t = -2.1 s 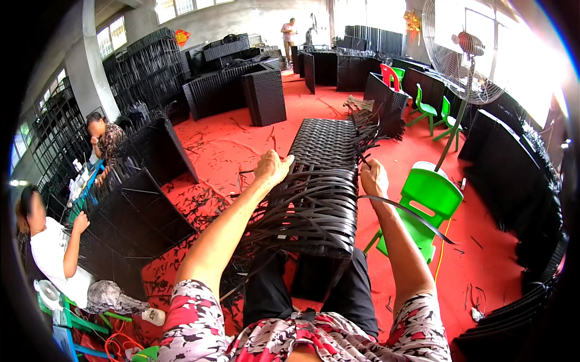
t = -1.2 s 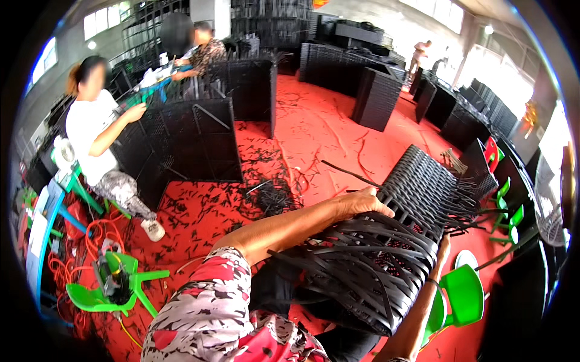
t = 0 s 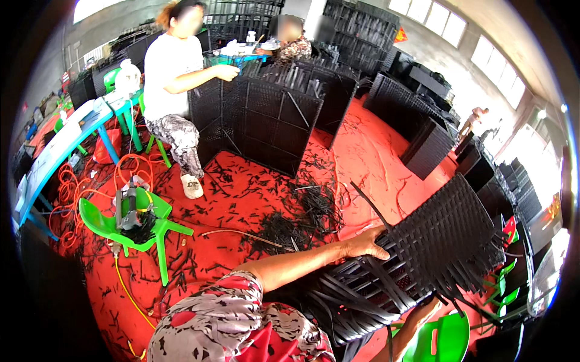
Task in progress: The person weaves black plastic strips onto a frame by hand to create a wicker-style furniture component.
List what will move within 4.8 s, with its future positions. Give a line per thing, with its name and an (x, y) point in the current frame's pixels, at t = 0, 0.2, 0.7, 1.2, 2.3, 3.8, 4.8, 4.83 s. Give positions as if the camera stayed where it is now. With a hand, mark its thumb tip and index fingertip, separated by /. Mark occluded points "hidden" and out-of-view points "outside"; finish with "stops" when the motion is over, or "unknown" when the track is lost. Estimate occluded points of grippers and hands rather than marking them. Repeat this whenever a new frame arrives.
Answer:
black woven wicker furniture frame: (417, 262) (413, 258) (420, 264) (389, 251) (382, 268) (382, 274) (388, 267) (388, 267)
black plastic weaving strip: hidden hidden hidden hidden hidden (422, 335) (328, 314) (330, 314)
left hand: (390, 260)/(400, 231) (385, 258)/(397, 227) (395, 277)/(398, 242) (358, 253)/(365, 224) (353, 266)/(358, 242) (371, 307)/(374, 298) (332, 229)/(333, 228) (330, 225)/(332, 224)
right hand: (442, 291)/(440, 279) (441, 289)/(438, 280) (449, 290)/(448, 280) (428, 280)/(426, 270) (425, 295)/(422, 285) (388, 329)/(393, 327) (395, 329)/(405, 318) (394, 327)/(403, 316)

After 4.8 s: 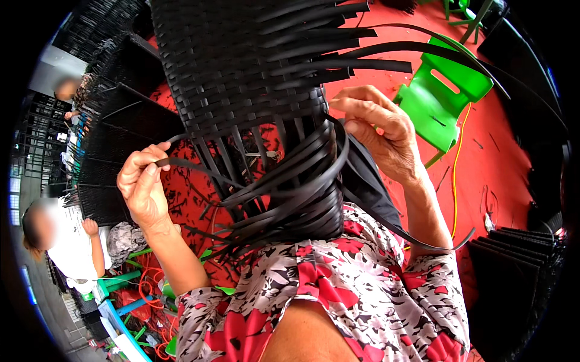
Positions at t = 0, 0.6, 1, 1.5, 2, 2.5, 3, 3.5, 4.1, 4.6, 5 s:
black woven wicker furniture frame: (254, 104) (254, 104) (254, 104) (254, 104) (236, 98) (239, 104) (234, 102) (233, 98) (228, 105) (209, 102) (209, 102)
black plastic weaving strip: (276, 194) (161, 169) (113, 194) (349, 230) (321, 135) (315, 126) (308, 126) (309, 123) (359, 86) (353, 97) (330, 103)
left hand: (153, 168)/(156, 163) (91, 194)/(98, 182) (71, 233)/(84, 226) (263, 228)/(248, 236) (266, 146)/(264, 132) (282, 144)/(277, 138) (268, 131)/(271, 113) (274, 135)/(274, 122) (236, 149)/(231, 139) (233, 157)/(222, 154) (202, 158)/(202, 148)
right hand: (343, 126)/(333, 107) (297, 158)/(284, 144) (212, 219)/(188, 200) (355, 228)/(344, 178) (337, 149)/(341, 145) (329, 125)/(330, 122) (320, 127)/(320, 119) (324, 125)/(321, 115) (282, 148)/(280, 139) (265, 139)/(251, 127) (248, 145)/(243, 139)

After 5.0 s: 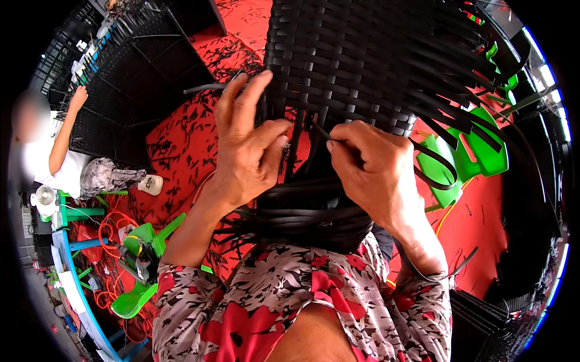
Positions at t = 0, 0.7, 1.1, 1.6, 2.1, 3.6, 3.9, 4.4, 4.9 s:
black woven wicker furniture frame: (333, 104) (333, 104) (333, 104) (333, 104) (324, 74) (340, 82) (343, 80) (342, 81) (346, 74)
black plastic weaving strip: (426, 152) (260, 146) (274, 125) (270, 116) (230, 84) (244, 100) (242, 95) stops
left hand: (275, 132)/(281, 123) (256, 142)/(249, 130) (271, 123)/(262, 119) (277, 115)/(274, 111) (185, 68)/(185, 72) (249, 95)/(260, 96) (232, 112)/(240, 116) (348, 168)/(358, 150) (367, 168)/(368, 159)
right hand: (338, 145)/(338, 138) (291, 155)/(287, 136) (303, 131)/(307, 125) (286, 121)/(297, 119) (342, 145)/(337, 130) (385, 137)/(401, 142) (388, 159)/(394, 152) (374, 166)/(381, 151) (383, 169)/(387, 156)

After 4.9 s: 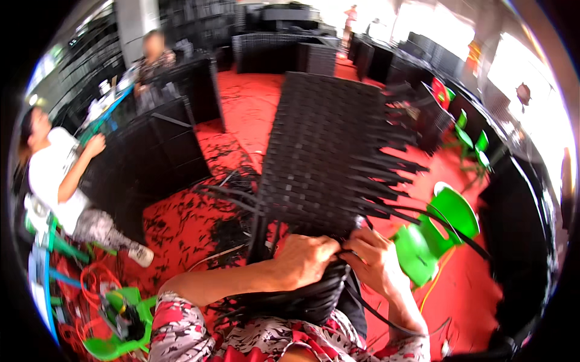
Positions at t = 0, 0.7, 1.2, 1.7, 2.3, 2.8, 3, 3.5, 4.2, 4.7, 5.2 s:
black woven wicker furniture frame: (315, 190) (325, 195) (321, 206) (321, 186) (321, 192) (326, 197) stops
black plastic weaving strip: (341, 252) (340, 251) hidden hidden (317, 279) (304, 275) (339, 253) (354, 241) (353, 248) (375, 260) (379, 230)
left hand: (333, 258)/(334, 251) (329, 258)/(330, 252) (62, 298)/(55, 292) (128, 322)/(128, 323) unknown
right hand: (345, 257)/(347, 247) (347, 254)/(346, 246) (344, 240)/(350, 238) (346, 248)/(349, 242) (363, 250)/(364, 240) (372, 246)/(368, 245) (370, 240)/(367, 239) (367, 241)/(369, 235) (390, 248)/(390, 242) (407, 259)/(409, 252) (365, 263)/(367, 248)

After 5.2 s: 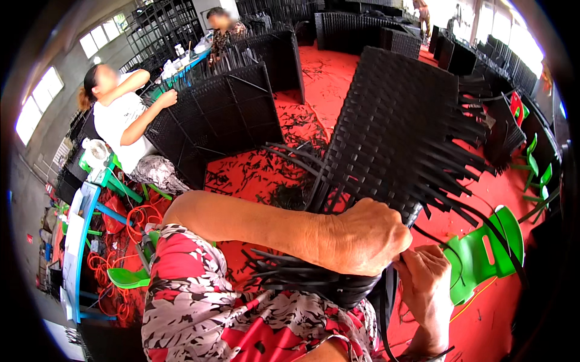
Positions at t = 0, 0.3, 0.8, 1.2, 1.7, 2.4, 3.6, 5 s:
black woven wicker furniture frame: (376, 167) (376, 167) (376, 167) (376, 167) (376, 167) (378, 173) (374, 179) (362, 175)
black plastic weaving strip: (426, 235) (410, 248) (449, 259) (403, 236) (387, 247) (450, 235) (464, 247) (476, 259)
left hand: (388, 252)/(380, 246) (357, 230)/(351, 227) (368, 279)/(364, 273) (385, 245)/(393, 220) (375, 251)/(376, 239) (383, 229)/(392, 216) (364, 223)/(367, 217) (306, 188)/(311, 177)
right hand: (398, 268)/(406, 252) (456, 269)/(457, 255) (384, 283)/(385, 273) (433, 262)/(436, 257) (419, 255)/(423, 255) (412, 240)/(414, 238) (391, 238)/(393, 233) (345, 210)/(347, 199)

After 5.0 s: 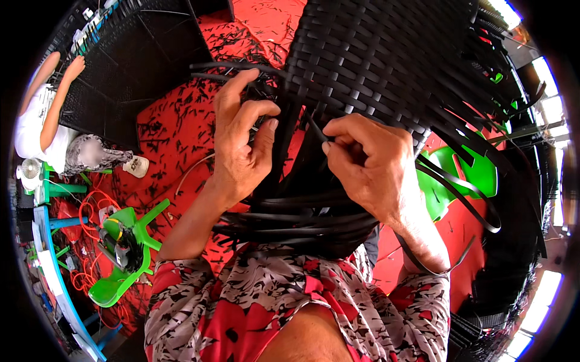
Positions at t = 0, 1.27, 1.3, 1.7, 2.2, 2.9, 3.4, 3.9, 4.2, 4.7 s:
black woven wicker furniture frame: (349, 100) (349, 111) (350, 112) (351, 109) (345, 104) stops
black plastic weaving strip: (453, 181) (263, 92) (264, 93) (333, 122) (333, 122) hidden hidden hidden hidden hidden
black plastic weaving strip: hidden hidden hidden (403, 176) (435, 183) (432, 181) (411, 207) (395, 202) (441, 204) (435, 185)
left hand: (268, 122)/(275, 107) (107, 57)/(112, 56) (97, 59)/(102, 59) (136, 27)/(131, 29) (371, 165)/(378, 159) (373, 175)/(378, 149) (397, 199)/(370, 182) (350, 201)/(352, 185) (364, 203)/(372, 197) (346, 201)/(360, 192)
right hand: (330, 145)/(331, 132) (333, 214)/(337, 201) (334, 213)/(339, 201) (340, 220)/(343, 202) (410, 255)/(420, 233) (405, 262)/(400, 242) (421, 220)/(427, 208) (414, 214)/(421, 202) (375, 221)/(388, 195) (360, 219)/(372, 199)

